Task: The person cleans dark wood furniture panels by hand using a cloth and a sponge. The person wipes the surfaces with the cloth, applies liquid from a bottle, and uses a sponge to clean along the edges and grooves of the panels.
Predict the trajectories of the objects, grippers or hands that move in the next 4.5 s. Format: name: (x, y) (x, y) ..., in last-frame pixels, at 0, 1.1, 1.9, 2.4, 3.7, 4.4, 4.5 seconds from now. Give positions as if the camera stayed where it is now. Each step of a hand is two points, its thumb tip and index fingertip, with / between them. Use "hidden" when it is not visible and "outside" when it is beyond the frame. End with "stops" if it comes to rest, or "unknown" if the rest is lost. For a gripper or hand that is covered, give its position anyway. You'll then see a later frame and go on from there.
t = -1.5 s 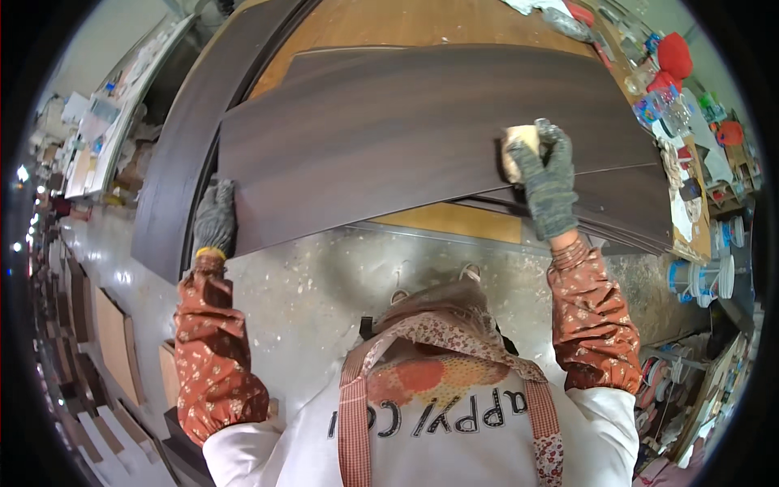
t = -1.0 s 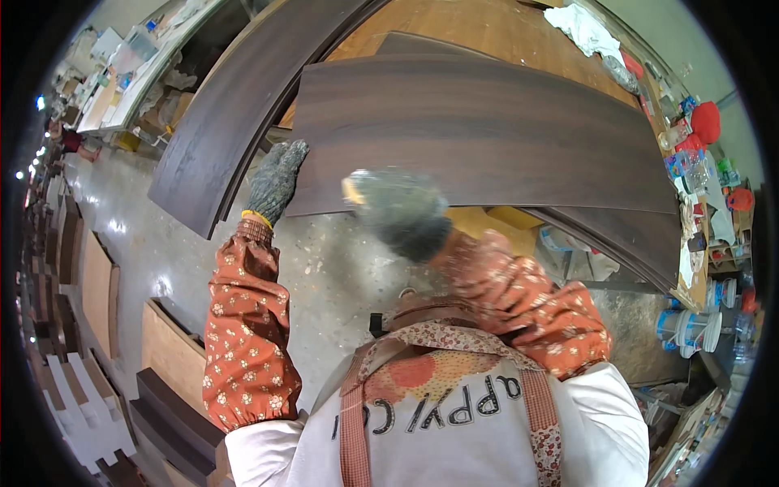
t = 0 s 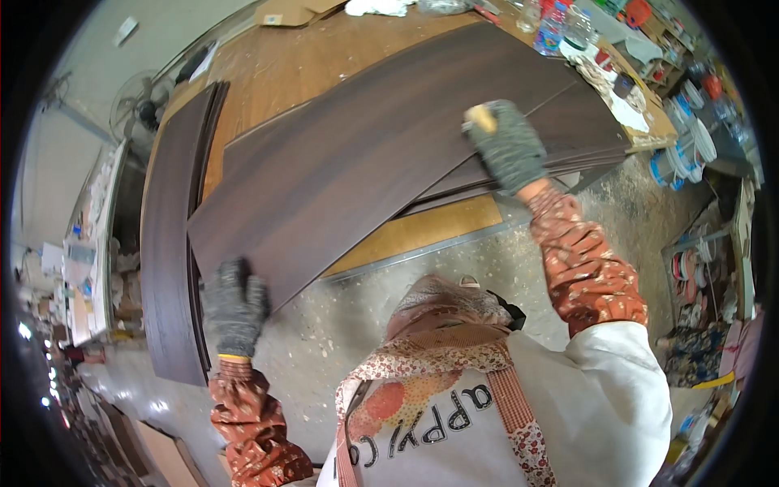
dark wood panel: (359, 164) (399, 153) (426, 117) (437, 101) (434, 110) (441, 169) (453, 175)
yellow sponge block: (481, 121) (508, 135) (551, 89) (551, 83) (518, 120) (593, 148) (609, 173)
left hand: (257, 281)/(237, 260) (313, 274)/(333, 230) (341, 208)/(384, 155) (320, 211)/(365, 155) (326, 234)/(365, 179) (373, 281)/(386, 261) (373, 280)/(391, 262)
right hand: (470, 126)/(482, 113) (507, 144)/(508, 134) (553, 99)/(550, 82) (558, 88)/(551, 83) (527, 134)/(524, 128) (596, 142)/(602, 138) (614, 167)/(615, 163)

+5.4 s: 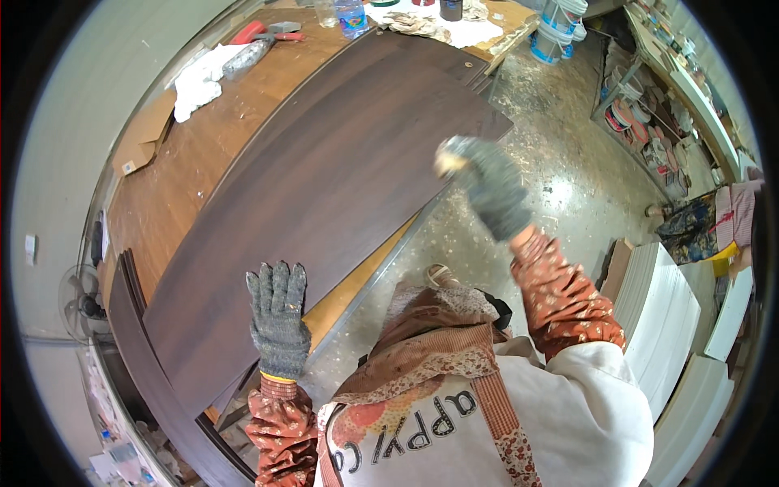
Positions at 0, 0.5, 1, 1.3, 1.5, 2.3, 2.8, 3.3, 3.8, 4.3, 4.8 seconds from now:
dark wood panel: (323, 207) (321, 205) (323, 192) (316, 179) (316, 188) (313, 190) (301, 208) (294, 211) (318, 190) (329, 175) (331, 172)
yellow sponge block: (450, 161) (499, 134) (436, 151) (350, 252) (420, 164) (454, 160) (431, 167) (397, 187) (394, 181) (432, 134) (496, 80)
left hand: (289, 314)/(299, 270) (289, 312)/(301, 267) (296, 300)/(302, 249) (299, 301)/(296, 250) (294, 301)/(298, 247) (306, 297)/(294, 248) (294, 300)/(296, 248) (294, 299)/(297, 249) (293, 301)/(296, 253) (285, 307)/(290, 257) (283, 310)/(286, 263)
right hand: (454, 169)/(449, 148) (509, 150)/(483, 136) (450, 159)/(434, 150) (375, 243)/(349, 234) (433, 178)/(413, 164) (480, 162)/(451, 142) (426, 179)/(424, 149) (398, 198)/(397, 178) (404, 191)/(393, 176) (434, 144)/(431, 127) (490, 89)/(492, 72)

